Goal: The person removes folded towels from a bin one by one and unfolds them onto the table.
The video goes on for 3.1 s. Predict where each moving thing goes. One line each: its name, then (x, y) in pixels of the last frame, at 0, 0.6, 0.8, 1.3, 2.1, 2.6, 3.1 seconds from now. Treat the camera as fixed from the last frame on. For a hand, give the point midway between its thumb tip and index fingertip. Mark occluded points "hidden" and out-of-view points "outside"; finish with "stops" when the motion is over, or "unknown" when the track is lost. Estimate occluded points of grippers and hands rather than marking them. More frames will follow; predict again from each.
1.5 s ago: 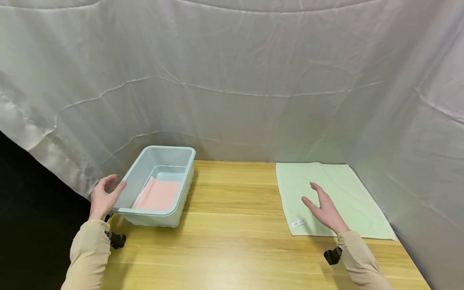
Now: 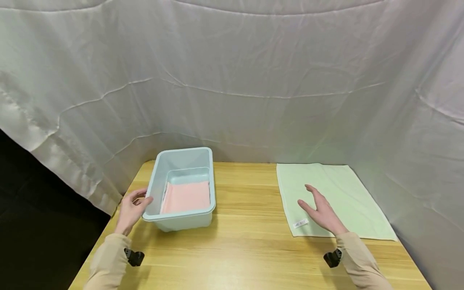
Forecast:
light blue plastic bin: (182, 187) (202, 192) (207, 194) (219, 198) (232, 204) (237, 206) (239, 206)
pink towel: (186, 198) (205, 204) (209, 206) (220, 211) (231, 218) (236, 222) (233, 223)
left hand: (152, 192) (172, 199) (177, 202) (189, 207) (202, 213) (208, 215) (210, 216)
right hand: (304, 192) (295, 192) (291, 192) (273, 191) (243, 193) (230, 191) (222, 198)

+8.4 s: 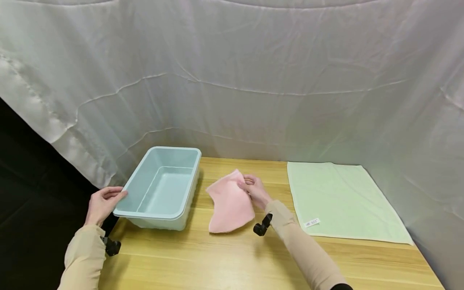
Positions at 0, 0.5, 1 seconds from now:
pink towel: (230, 203) (241, 208) (243, 210)
left hand: (126, 190) (135, 178) (190, 179)
right hand: (239, 180) (257, 188) (264, 194)

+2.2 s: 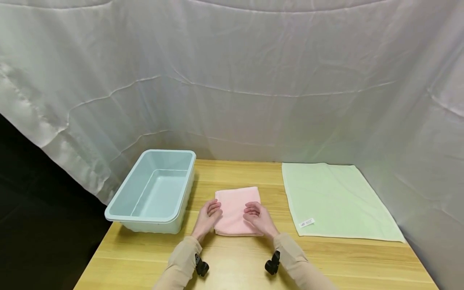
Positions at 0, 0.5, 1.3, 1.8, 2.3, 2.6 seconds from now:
left hand: (221, 205) (215, 205) (209, 206) stops
right hand: (245, 211) (231, 217) (223, 228) (222, 229) (225, 223) (236, 215)

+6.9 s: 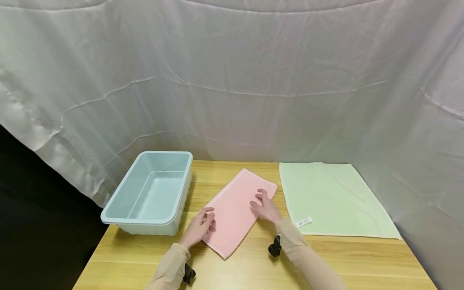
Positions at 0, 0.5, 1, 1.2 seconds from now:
right hand: (256, 196) (251, 207) (251, 205) (250, 203)

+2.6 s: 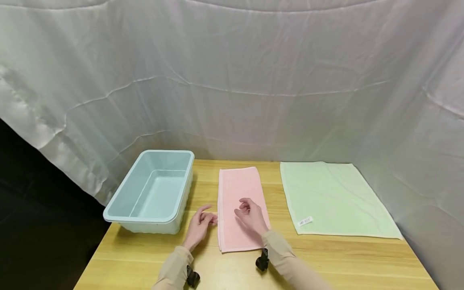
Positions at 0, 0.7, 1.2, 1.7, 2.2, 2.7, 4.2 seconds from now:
right hand: (239, 207) (222, 217) stops

